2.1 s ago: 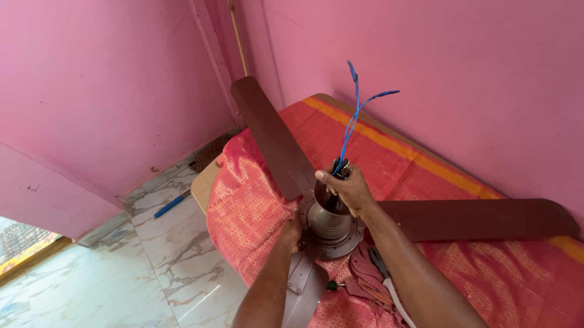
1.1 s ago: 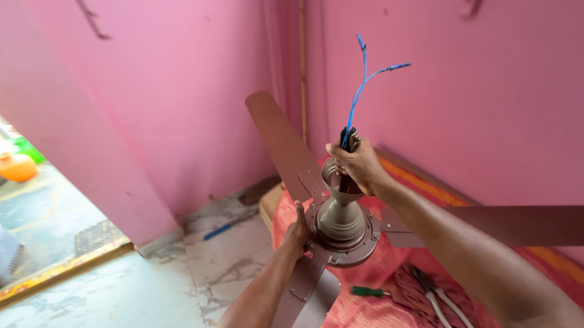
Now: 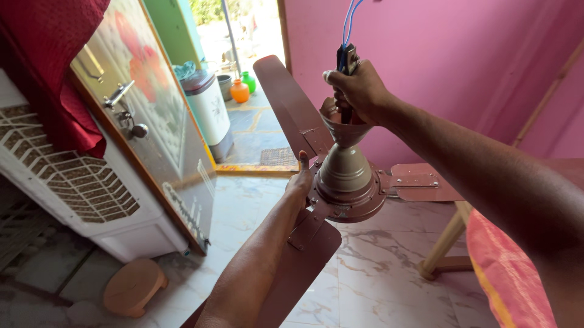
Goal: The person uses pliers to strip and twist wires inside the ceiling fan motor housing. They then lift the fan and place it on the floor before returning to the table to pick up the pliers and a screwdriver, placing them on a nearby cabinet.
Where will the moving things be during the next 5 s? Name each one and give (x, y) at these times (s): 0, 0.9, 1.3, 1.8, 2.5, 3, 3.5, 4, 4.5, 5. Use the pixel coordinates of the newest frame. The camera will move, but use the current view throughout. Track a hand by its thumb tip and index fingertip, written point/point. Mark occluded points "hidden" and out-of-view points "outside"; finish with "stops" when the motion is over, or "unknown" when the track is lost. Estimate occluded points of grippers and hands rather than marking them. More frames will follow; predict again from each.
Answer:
brown three-blade ceiling fan: (347, 184) (287, 171) (294, 188) (311, 212) (315, 220) (312, 222) (310, 219) (398, 239) stops
left hand: (301, 152)/(302, 177) (266, 176)/(275, 203) (277, 186)/(276, 199) (306, 211)/(304, 202) (313, 218)/(308, 209) (306, 222)/(303, 213) (306, 224)/(301, 213) (300, 214)/(295, 199) (303, 176)/(298, 156) (337, 144)/(338, 127)
right hand: (326, 74)/(338, 82) (275, 129)/(280, 133) (289, 158)/(291, 165) (302, 186)/(305, 191) (306, 206)/(309, 209) (303, 210)/(306, 213) (302, 210)/(306, 213) (332, 209)/(326, 198) (357, 170)/(348, 155) (409, 161)/(409, 139)

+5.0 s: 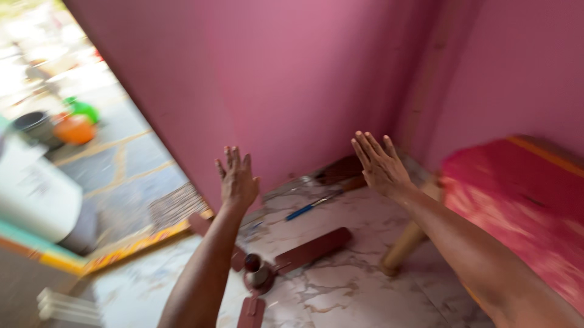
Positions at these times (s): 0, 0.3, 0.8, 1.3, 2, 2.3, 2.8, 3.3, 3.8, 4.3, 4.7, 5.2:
green-handled screwdriver: hidden hidden (570, 320) (570, 320) (570, 320) (570, 320) (578, 315) (580, 243) (572, 297) outside outside outside
left hand: (257, 178)/(246, 153) (332, 157)/(325, 154) (524, 190)/(506, 184) outside/(571, 232) (581, 291)/(577, 277) (580, 291)/(572, 278) (537, 315)/(536, 302) (551, 246)/(534, 250) (549, 296)/(532, 297) outside outside outside
right hand: (365, 167)/(355, 138) (472, 180)/(469, 175) outside outside outside outside outside outside outside outside outside outside

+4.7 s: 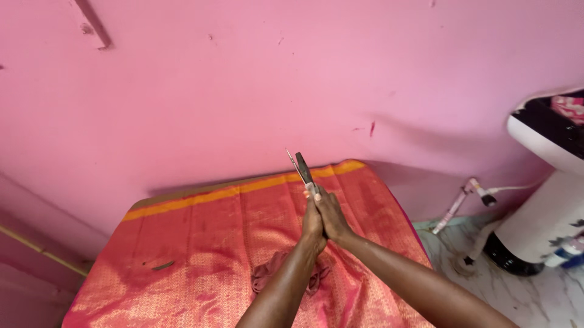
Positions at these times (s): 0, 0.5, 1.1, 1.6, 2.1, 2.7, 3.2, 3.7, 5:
pliers with white handles: (310, 185) (300, 205) (380, 215) (547, 264) outside outside hidden hidden hidden
green-handled screwdriver: (302, 180) (295, 203) (391, 210) (530, 255) outside outside hidden hidden hidden
left hand: (307, 196)/(326, 195) (314, 215)/(312, 202) (383, 221)/(392, 215) (503, 269)/(517, 263) outside outside unknown
right hand: (318, 198)/(311, 190) (313, 182)/(323, 162) (404, 133)/(394, 144) outside outside unknown

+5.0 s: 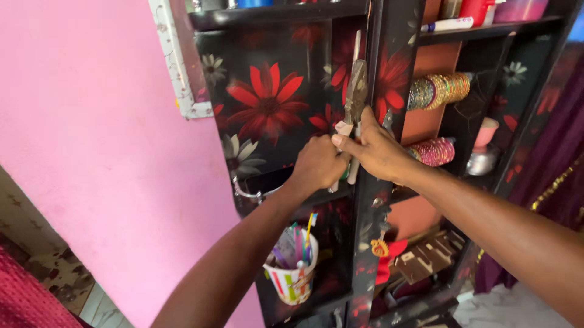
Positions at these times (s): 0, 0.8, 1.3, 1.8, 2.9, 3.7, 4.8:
pliers with white handles: (349, 126) outside outside outside outside outside outside
green-handled screwdriver: (349, 114) (287, 43) outside outside outside outside outside
left hand: (348, 150)/(340, 154) (289, 19)/(269, 34) outside outside outside outside outside
right hand: (336, 139)/(351, 118) outside outside outside outside outside outside

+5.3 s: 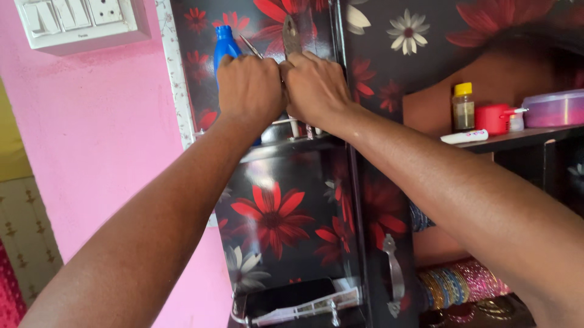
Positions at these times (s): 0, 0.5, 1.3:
pliers with white handles: (296, 75) (289, 29) hidden
green-handled screwdriver: (267, 69) (245, 32) hidden
left hand: (272, 85)/(267, 83) (247, 94)/(232, 45) (63, 220)/(26, 157)
right hand: (291, 92)/(287, 79) (275, 114)/(255, 40) (83, 226)/(49, 147)

